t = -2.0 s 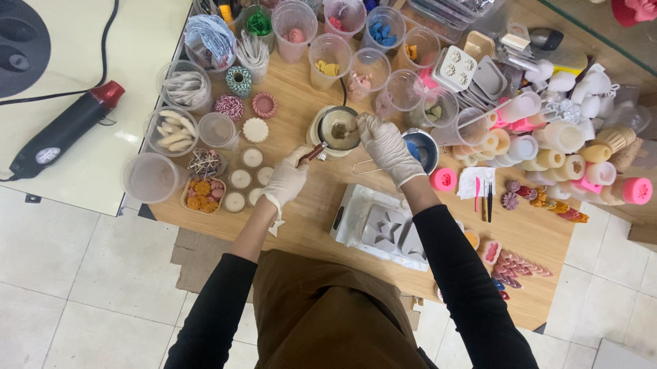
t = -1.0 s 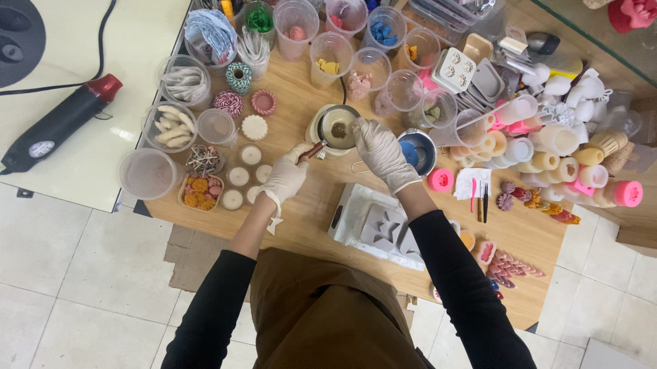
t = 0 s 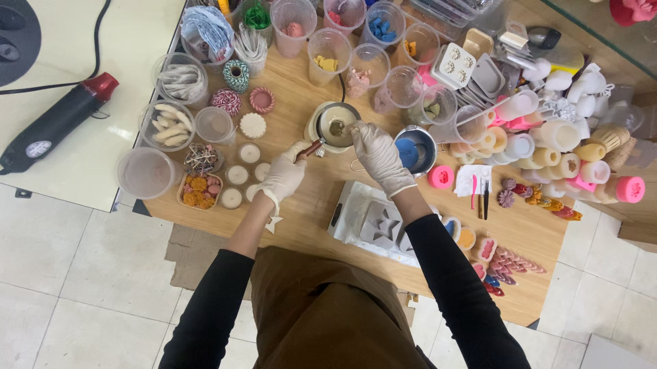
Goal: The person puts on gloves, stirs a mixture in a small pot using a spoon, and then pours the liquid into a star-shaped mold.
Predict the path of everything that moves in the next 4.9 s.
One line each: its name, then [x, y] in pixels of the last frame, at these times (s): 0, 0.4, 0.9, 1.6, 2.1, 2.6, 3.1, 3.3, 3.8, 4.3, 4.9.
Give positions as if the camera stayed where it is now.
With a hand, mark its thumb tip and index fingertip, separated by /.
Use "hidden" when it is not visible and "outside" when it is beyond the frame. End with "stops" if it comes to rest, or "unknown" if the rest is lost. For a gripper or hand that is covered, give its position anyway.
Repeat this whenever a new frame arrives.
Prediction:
metal spoon: [349, 127] [345, 125] [350, 122] [345, 125] [346, 133] [360, 133] [355, 127] [356, 129] [357, 124] [360, 131] [363, 129]
right hand: [353, 133]/[354, 127] [345, 129]/[348, 123] [357, 122]/[353, 117] [344, 128]/[345, 124] [346, 147]/[348, 143] [361, 141]/[356, 136] [367, 135]/[363, 129] [371, 139]/[365, 132] [368, 131]/[361, 124] [367, 137]/[363, 135] [372, 127]/[366, 127]

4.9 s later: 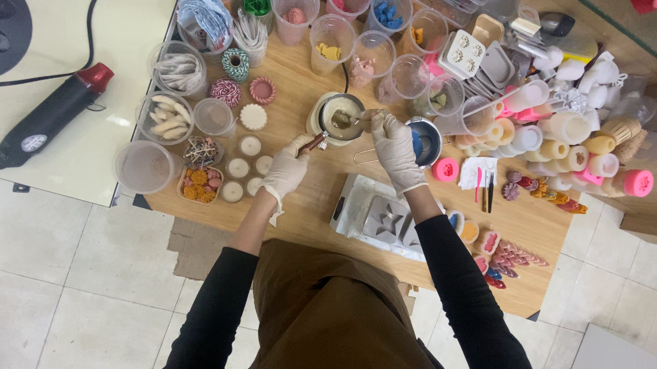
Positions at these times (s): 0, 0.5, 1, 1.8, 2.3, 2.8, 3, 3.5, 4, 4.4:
metal spoon: [365, 120] [369, 123] [377, 127] [378, 128] [377, 126] [380, 129] [381, 126] [370, 114] [361, 115] [358, 119]
right hand: [375, 118]/[368, 118] [385, 127]/[373, 123] [397, 130]/[387, 128] [409, 131]/[395, 130] [408, 124]/[400, 124] [417, 131]/[406, 129] [419, 126]/[410, 123] [391, 106]/[380, 108] [371, 109]/[368, 113] [370, 111]/[364, 116]

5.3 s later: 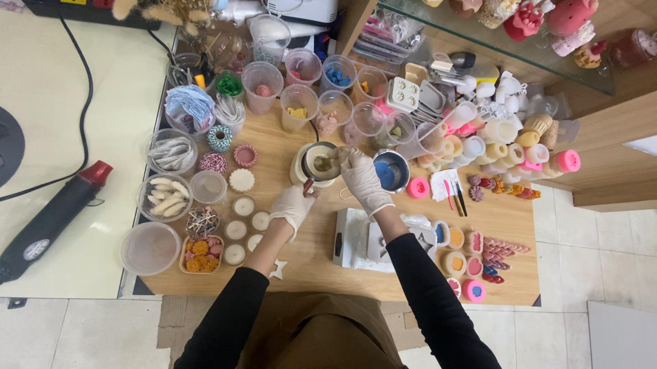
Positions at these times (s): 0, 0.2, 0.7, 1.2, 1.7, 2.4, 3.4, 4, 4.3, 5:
left hand: [317, 194]/[308, 199] [317, 191]/[305, 195] [308, 188]/[298, 194] [305, 186]/[297, 184] [309, 189]/[297, 187] [289, 186]/[289, 187] [292, 185]/[291, 186] [291, 186]/[290, 186] [307, 184]/[297, 182] [306, 190]/[296, 191]

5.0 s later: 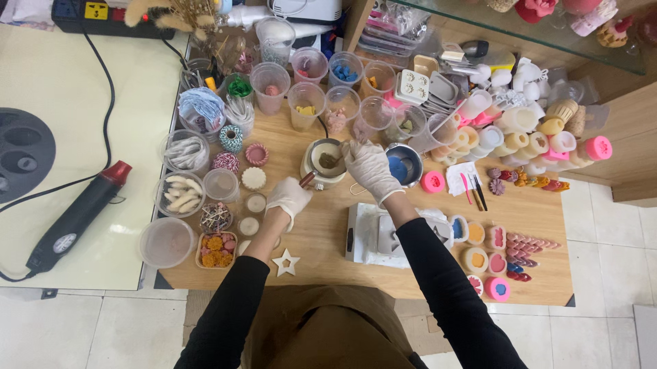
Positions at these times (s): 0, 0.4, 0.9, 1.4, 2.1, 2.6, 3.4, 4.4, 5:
left hand: [310, 192]/[301, 193] [301, 191]/[298, 191] [304, 192]/[299, 192] [304, 191]/[301, 194] [304, 193]/[300, 199] [302, 190]/[298, 192] [314, 188]/[304, 180] [312, 191]/[304, 191] [310, 189]/[305, 192]
right hand: [343, 149]/[339, 157] [340, 149]/[338, 148] [343, 148]/[344, 151] [344, 152]/[347, 154] [346, 151]/[346, 152] [347, 146]/[351, 152] [344, 149]/[342, 149] [344, 156]/[343, 155] [365, 142]/[357, 148]

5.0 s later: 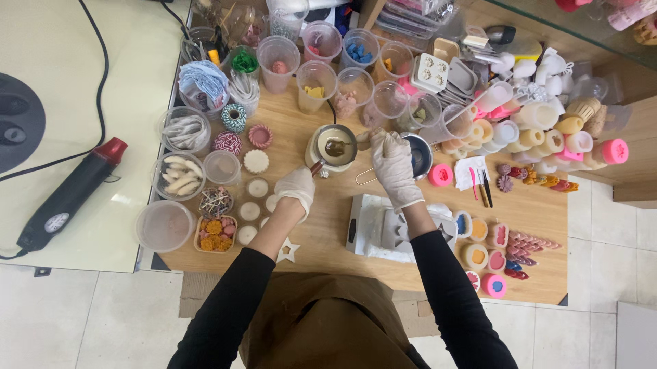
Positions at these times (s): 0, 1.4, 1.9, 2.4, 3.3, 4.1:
right hand: [376, 134]/[366, 139] [374, 149]/[370, 148] [371, 149]/[361, 147] [357, 148]/[359, 151] [362, 142]/[359, 144] [365, 138]/[363, 142]

